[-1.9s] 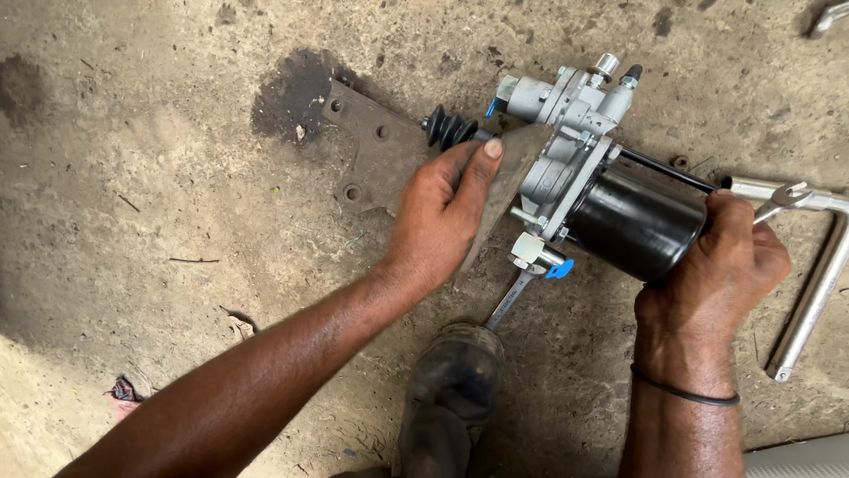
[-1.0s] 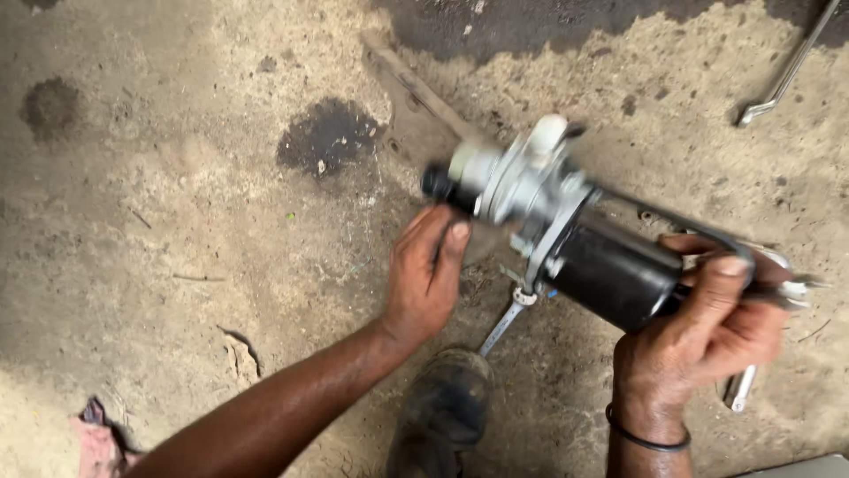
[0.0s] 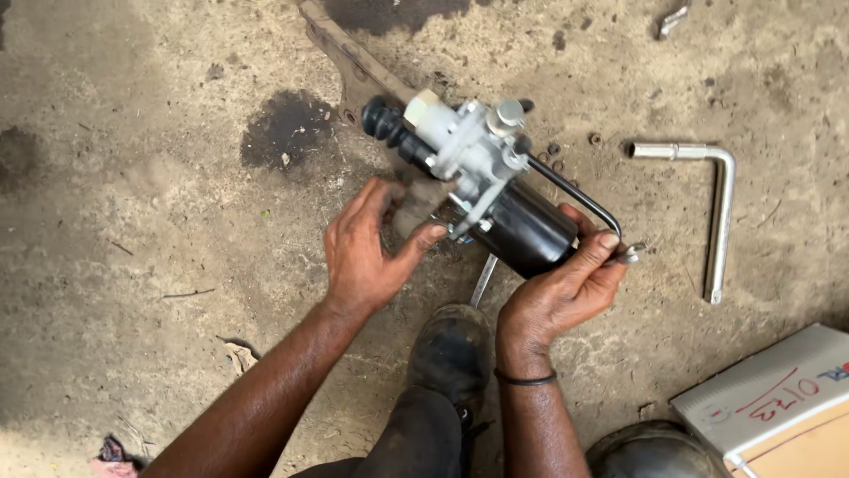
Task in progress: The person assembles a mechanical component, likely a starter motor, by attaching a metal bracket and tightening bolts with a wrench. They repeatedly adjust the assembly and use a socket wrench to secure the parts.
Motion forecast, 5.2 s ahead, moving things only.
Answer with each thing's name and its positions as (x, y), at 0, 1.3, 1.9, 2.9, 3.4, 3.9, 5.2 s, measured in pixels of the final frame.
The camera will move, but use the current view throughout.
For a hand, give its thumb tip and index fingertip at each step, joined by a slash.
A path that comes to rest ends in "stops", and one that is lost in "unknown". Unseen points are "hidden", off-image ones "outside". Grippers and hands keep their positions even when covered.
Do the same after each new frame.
black and silver cylinder assembly with metal bracket: (484, 197) (474, 211) (475, 210) (451, 239) (461, 243) (453, 238) (449, 256)
small open-ended spanner: (624, 256) (614, 230) (617, 221) (552, 236) (571, 252) (559, 243) hidden
left hand: (438, 227)/(404, 201) (438, 264)/(407, 227) (440, 262)/(414, 237) (338, 154)/(334, 154) (443, 173)/(449, 180) (425, 179)/(439, 187) (376, 198)/(357, 194)
right hand: (612, 235)/(588, 225) (612, 214)/(579, 207) (610, 209)/(574, 205) (516, 257)/(512, 224) (521, 271)/(521, 238) (506, 246)/(513, 223) (533, 240)/(517, 229)

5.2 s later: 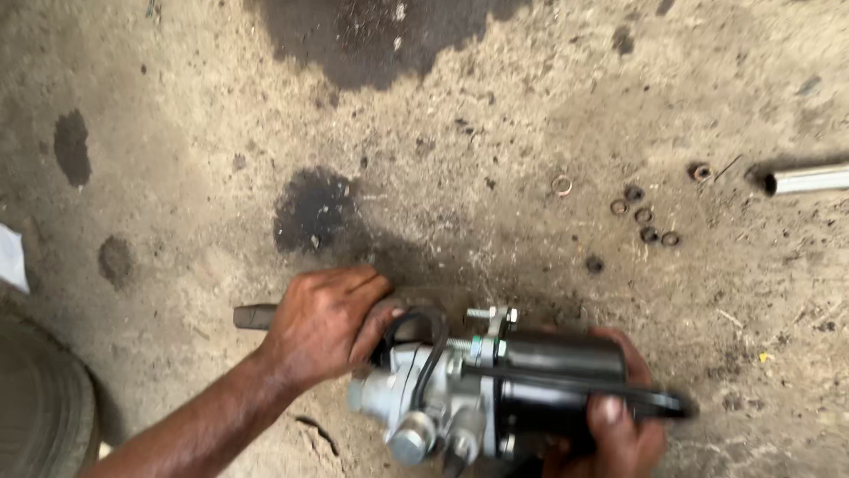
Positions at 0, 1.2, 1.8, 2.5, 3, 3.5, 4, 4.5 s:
black and silver cylinder assembly with metal bracket: (484, 388) (488, 381) (490, 341) (439, 344) (427, 359) (410, 360) (417, 371) (427, 353)
small open-ended spanner: hidden hidden outside (595, 406) (545, 311) (484, 255) (484, 272) (474, 283)
left hand: (396, 309)/(382, 295) (407, 299)/(386, 290) (507, 295)/(491, 231) (391, 370)/(422, 293) (413, 360)/(425, 287) (399, 362)/(411, 287) (402, 367)/(415, 299) (472, 320)/(454, 293)
right hand: (604, 386)/(597, 331) (595, 412)/(583, 350) (559, 413)/(565, 373) (523, 414)/(561, 318) (651, 270)/(584, 276) (524, 151)/(474, 162) (509, 172)/(474, 184) (535, 210)/(565, 195)

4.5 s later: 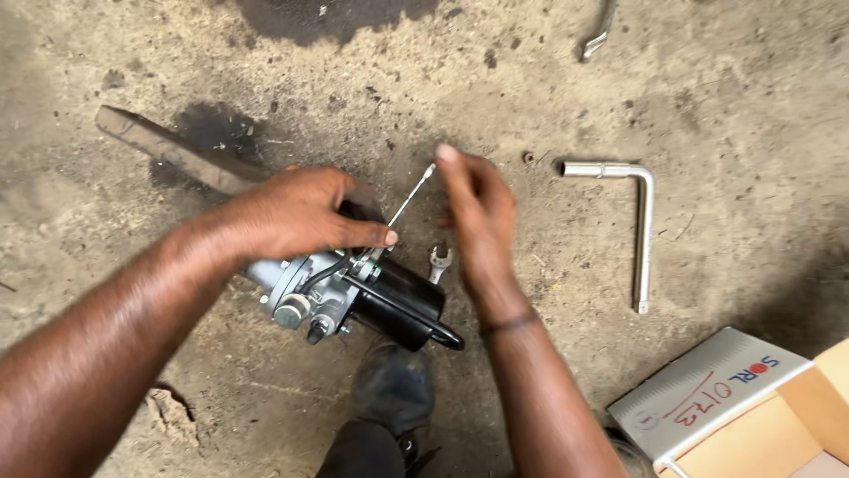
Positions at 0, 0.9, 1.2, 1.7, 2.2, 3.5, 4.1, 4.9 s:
black and silver cylinder assembly with metal bracket: (352, 279) (354, 283) (356, 288) (362, 290) (359, 301) (377, 275) (377, 279) (369, 276)
small open-ended spanner: (405, 206) (402, 203) (399, 208) (396, 211) (370, 209) (402, 213) (398, 208) (377, 204)
L-shaped socket wrench: (646, 206) (456, 214) (424, 170) (418, 180) (429, 162) (413, 190) (437, 141) (415, 193)
left hand: (399, 239)/(372, 232) (388, 249)/(359, 229) (388, 253)/(350, 191) (389, 263)/(345, 184) (384, 258)/(336, 172) (397, 278)/(348, 251) (366, 281)/(352, 249) (365, 282)/(360, 248)
right hand: (444, 161)/(454, 166) (506, 236)/(491, 274) (471, 227)/(459, 251) (464, 231)/(470, 266) (474, 220)/(479, 268) (446, 238)/(451, 274) (478, 206)/(477, 251) (452, 234)/(463, 275)

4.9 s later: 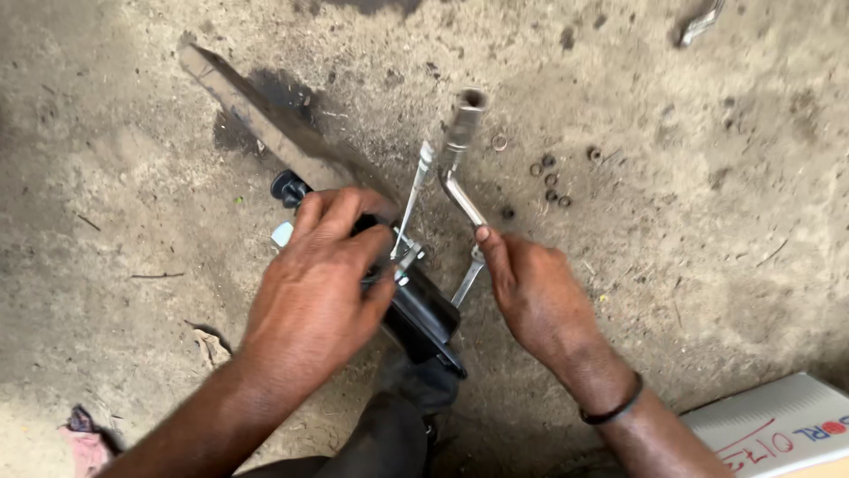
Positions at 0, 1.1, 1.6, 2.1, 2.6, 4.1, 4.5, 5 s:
black and silver cylinder assembly with metal bracket: (395, 272) (383, 283) (382, 286) (382, 294) (376, 287) (365, 298) stops
small open-ended spanner: (413, 199) (428, 232) (439, 239) (431, 241) (467, 245) (439, 248) stops
L-shaped socket wrench: (454, 190) (478, 190) (548, 247) (533, 264) (533, 264) (545, 263) (452, 255) (555, 281)
left hand: (390, 278)/(389, 243) (378, 296)/(394, 251) (384, 293)/(389, 258) (383, 295)/(390, 256) (382, 246)/(383, 225) (385, 289)/(385, 249) (383, 285)/(380, 247) (378, 287)/(379, 256)
right hand: (488, 237)/(494, 278) (505, 236)/(507, 274) (557, 299)/(567, 294) (454, 222)/(430, 238) (478, 237)/(450, 243) (536, 298)/(537, 304) (484, 335)/(472, 334) (532, 394)/(505, 371)

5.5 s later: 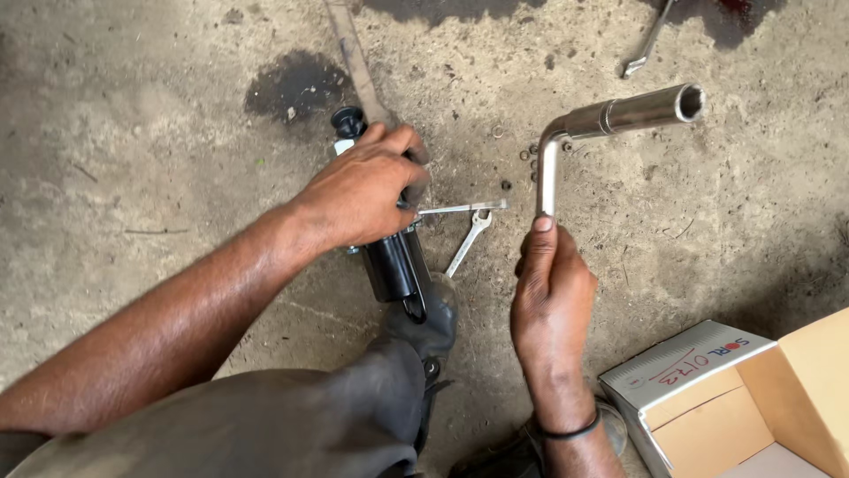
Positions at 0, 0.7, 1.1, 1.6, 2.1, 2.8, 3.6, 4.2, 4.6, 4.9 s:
black and silver cylinder assembly with metal bracket: (385, 232) (384, 236) (387, 236) (380, 235) (386, 231) (411, 208) (414, 209) (413, 217) (419, 217) (423, 217)
small open-ended spanner: (458, 208) (449, 172) (455, 197) (447, 198) (456, 168) (468, 155) (484, 177) (484, 193) (459, 199) (502, 194)
L-shaped socket wrench: (548, 157) (463, 210) (534, 170) (540, 190) (522, 206) (535, 233) stops
left hand: (401, 226)/(408, 205) (405, 220)/(410, 198) (403, 221)/(413, 195) (396, 220)/(408, 195) (408, 219)/(415, 186) (452, 182)/(427, 167) (441, 165)/(431, 166) (439, 169)/(429, 163) (445, 170)/(433, 166) (446, 165)/(439, 169)
right hand: (542, 234)/(520, 259) (466, 256)/(464, 283) (517, 256)/(496, 270) (519, 252)/(490, 261) (521, 248)/(519, 259) (445, 175)/(472, 176) (487, 188)/(465, 188) (498, 189)/(475, 189) (467, 186)/(449, 193) (500, 203)/(477, 205)

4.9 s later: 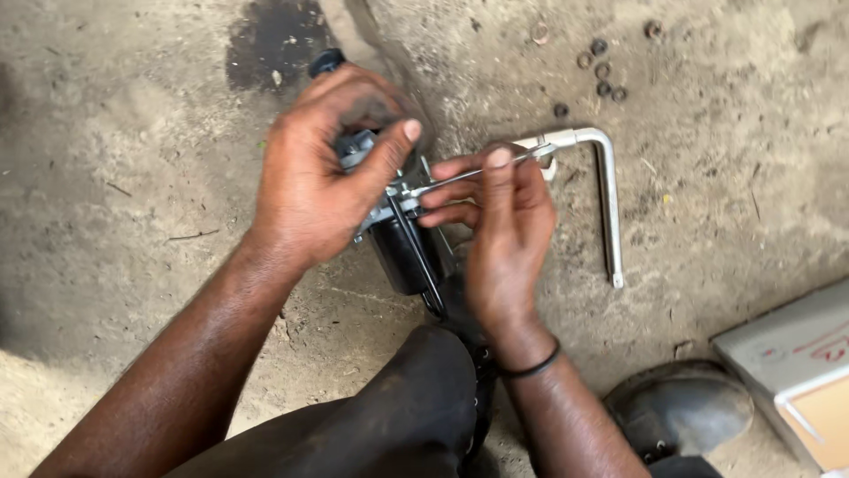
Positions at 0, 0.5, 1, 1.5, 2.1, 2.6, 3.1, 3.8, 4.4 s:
black and silver cylinder assembly with metal bracket: (390, 208) (423, 209) (417, 212) (407, 210) (399, 207) (413, 210) (407, 203) stops
small open-ended spanner: (478, 173) (518, 173) (513, 174) (510, 162) (496, 166) (468, 165) (492, 152) (495, 176) (471, 175)
left hand: (411, 128)/(406, 134) (426, 125)/(423, 130) (430, 128)/(420, 133) (423, 128)/(412, 132) (422, 123)/(416, 123) (430, 223)/(418, 184) (415, 226)/(394, 157) (427, 230)/(405, 144) (422, 215)/(398, 143)
right hand: (511, 165)/(481, 170) (531, 160)/(500, 162) (535, 159)/(504, 162) (535, 145)/(501, 150) (526, 149)/(490, 157) (488, 146)/(461, 156) (509, 140)/(476, 146) (535, 149)/(506, 153) (476, 164)/(459, 156)

